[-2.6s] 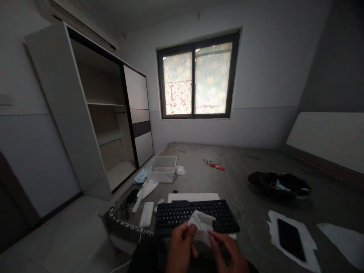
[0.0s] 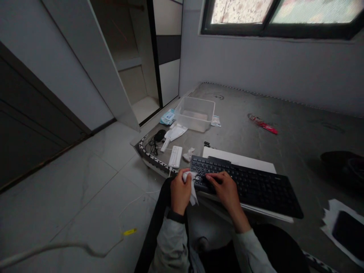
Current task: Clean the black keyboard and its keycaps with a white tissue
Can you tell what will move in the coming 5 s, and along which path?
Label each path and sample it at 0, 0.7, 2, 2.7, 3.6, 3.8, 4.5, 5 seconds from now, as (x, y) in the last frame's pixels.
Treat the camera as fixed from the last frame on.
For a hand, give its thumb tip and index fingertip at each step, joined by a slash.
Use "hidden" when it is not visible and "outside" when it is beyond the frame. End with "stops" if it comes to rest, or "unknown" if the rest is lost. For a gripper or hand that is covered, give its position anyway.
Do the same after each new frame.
white tissue: (192, 186) (192, 185) (192, 184) (192, 185) (191, 178) (192, 176) (193, 179) (244, 207)
long black keycap: hidden hidden hidden hidden (206, 142) (205, 141) (220, 136) (251, 168)
left hand: (189, 174)/(190, 171) (189, 174)/(190, 171) (189, 176)/(190, 172) (186, 175)/(188, 172) (188, 166)/(189, 168) (188, 167)/(189, 169) (189, 168)/(187, 169) (247, 201)/(229, 191)
right hand: (208, 175)/(207, 176) (201, 176)/(202, 177) (202, 177)/(204, 180) (203, 176)/(205, 181) (210, 140)/(211, 141) (207, 141)/(208, 141) (224, 137)/(222, 138) unknown

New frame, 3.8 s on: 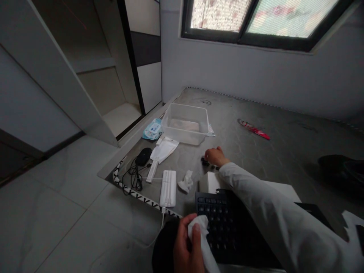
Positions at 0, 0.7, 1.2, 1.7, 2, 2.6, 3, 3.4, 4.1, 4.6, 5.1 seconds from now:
white tissue: (204, 240) (210, 257) outside hidden hidden hidden hidden hidden hidden hidden hidden
long black keycap: (204, 159) (233, 162) (323, 241) hidden hidden hidden hidden hidden hidden hidden hidden
left hand: (195, 223)/(194, 218) (202, 238)/(194, 227) unknown
right hand: (206, 159)/(207, 159) (237, 162)/(234, 162) unknown

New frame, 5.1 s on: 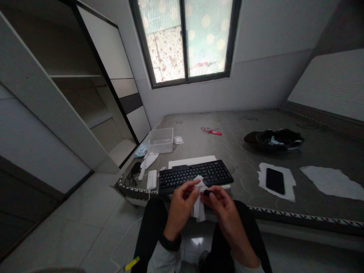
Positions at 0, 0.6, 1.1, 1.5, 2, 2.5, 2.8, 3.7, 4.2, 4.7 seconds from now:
white tissue: (199, 199) (207, 194) (206, 198) (203, 188) (209, 189) (201, 188) (203, 188) (212, 194) (212, 195) (209, 195)
long black keycap: (206, 193) (210, 189) (216, 188) (207, 193) hidden hidden hidden hidden hidden hidden
left hand: (199, 189)/(200, 181) (203, 191)/(203, 179) (198, 185)/(202, 187) (193, 186)/(199, 187) (210, 197)/(209, 190) (205, 190)/(201, 187) (208, 192)/(207, 192) (209, 202)/(212, 203) (207, 201)/(212, 197) (208, 196)/(209, 197)
right hand: (211, 194)/(209, 190) (212, 192)/(208, 188) (220, 192)/(215, 185) (210, 193)/(207, 191) (209, 195)/(214, 187) (211, 198)/(212, 183) (211, 193)/(210, 189) (216, 191)/(214, 194) (212, 196)/(207, 187) (210, 198)/(211, 202)

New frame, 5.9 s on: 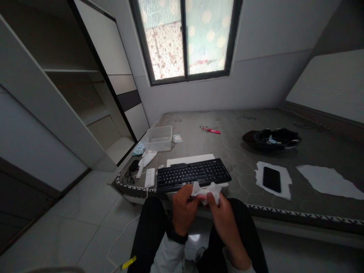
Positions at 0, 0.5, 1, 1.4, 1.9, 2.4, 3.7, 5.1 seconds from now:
left hand: (203, 193)/(200, 198) (201, 190)/(201, 199) (206, 192)/(205, 193) (205, 191)/(206, 193) (201, 190)/(205, 194) (198, 190)/(199, 194) (204, 189)/(202, 186) (202, 188)/(198, 182)
right hand: (207, 191)/(204, 197) (211, 191)/(208, 195) (207, 194)/(206, 194) (218, 190)/(210, 198) (209, 193)/(209, 187) (208, 194)/(208, 189) (215, 207)/(208, 209) (209, 192)/(207, 189)

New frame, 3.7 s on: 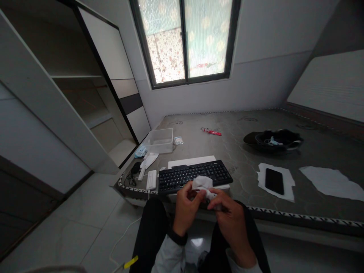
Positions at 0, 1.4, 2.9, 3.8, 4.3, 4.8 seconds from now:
white tissue: (204, 187) (204, 191) (151, 192) (153, 193) stops
long black keycap: hidden (206, 189) (178, 192) (162, 188) stops
left hand: (205, 191)/(203, 188) (203, 190)/(200, 184) (146, 180)/(149, 181) (159, 185)/(160, 188) stops
right hand: (217, 209)/(210, 210) (211, 193)/(208, 191) (182, 191)/(181, 191) (164, 185)/(165, 186) stops

